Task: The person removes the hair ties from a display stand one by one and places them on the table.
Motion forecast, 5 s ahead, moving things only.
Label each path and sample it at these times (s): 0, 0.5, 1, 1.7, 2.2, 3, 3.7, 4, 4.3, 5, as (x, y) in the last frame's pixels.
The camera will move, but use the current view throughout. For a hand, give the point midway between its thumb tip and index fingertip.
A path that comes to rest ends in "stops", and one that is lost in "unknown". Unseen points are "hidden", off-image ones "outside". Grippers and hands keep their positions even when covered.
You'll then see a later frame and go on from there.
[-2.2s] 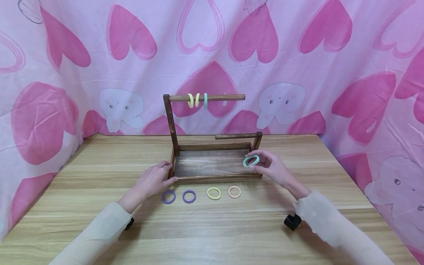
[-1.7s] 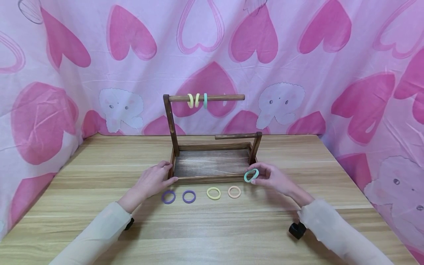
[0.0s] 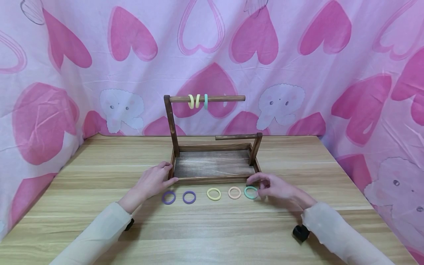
right hand: (254, 190) (253, 169) (251, 152) (248, 127) (243, 107) (229, 89) (212, 91) (207, 94) (205, 97) (205, 101)

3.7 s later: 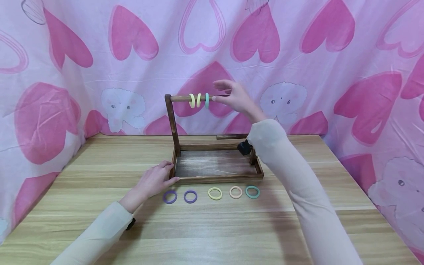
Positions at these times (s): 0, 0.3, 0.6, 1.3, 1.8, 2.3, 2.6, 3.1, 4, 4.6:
green hair tie: (207, 101) (207, 101) (207, 101) (208, 101) (211, 100) (213, 100) (214, 100) (215, 99) (231, 97) (243, 98)
right hand: (213, 90) (207, 93) (206, 96) (205, 100) (209, 99) (210, 99) (211, 100) (211, 100) (228, 98) (240, 97)

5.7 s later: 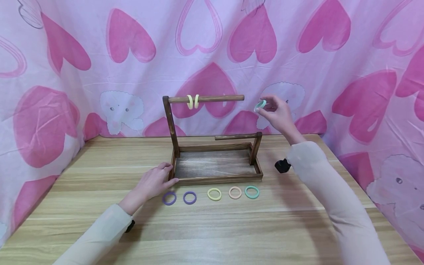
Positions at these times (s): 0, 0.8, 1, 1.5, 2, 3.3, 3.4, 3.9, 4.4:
green hair tie: (260, 105) (266, 123) (269, 128) (275, 139) (276, 155) (275, 186) (274, 187) stops
right hand: (259, 104) (267, 122) (269, 126) (277, 138) (277, 154) (272, 182) (271, 184) (269, 184) (271, 180)

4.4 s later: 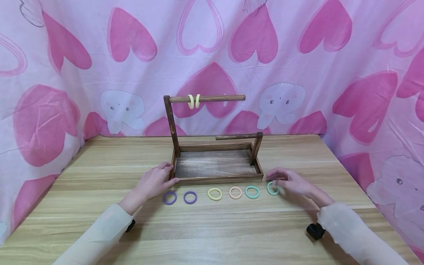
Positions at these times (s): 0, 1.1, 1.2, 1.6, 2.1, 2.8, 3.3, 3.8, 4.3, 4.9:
right hand: (272, 180) (275, 139) (275, 135) (266, 122) (253, 116) (234, 114) (220, 103) (209, 97) (199, 99) (196, 99)

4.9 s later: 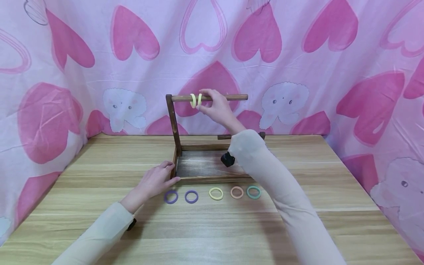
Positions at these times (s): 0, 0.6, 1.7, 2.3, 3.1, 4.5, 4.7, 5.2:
yellow hair tie: (199, 99) (201, 99) (209, 99) (222, 98) (235, 97) (257, 104) (259, 108) (266, 116)
right hand: (198, 98) (197, 98) (206, 98) (218, 98) (231, 96) (256, 103) (258, 107) (265, 115)

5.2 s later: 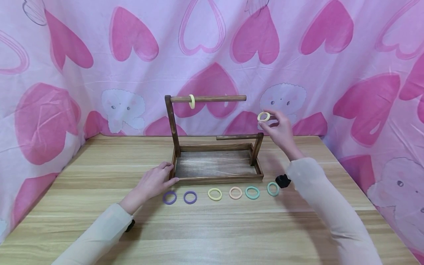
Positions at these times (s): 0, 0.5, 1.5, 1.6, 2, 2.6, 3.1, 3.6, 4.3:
yellow hair tie: (264, 116) (270, 124) (281, 143) (281, 146) (283, 156) (290, 169) (289, 181) (289, 185) (288, 186)
right hand: (263, 116) (271, 123) (281, 143) (281, 145) (284, 157) (292, 170) (290, 182) (291, 186) (290, 164)

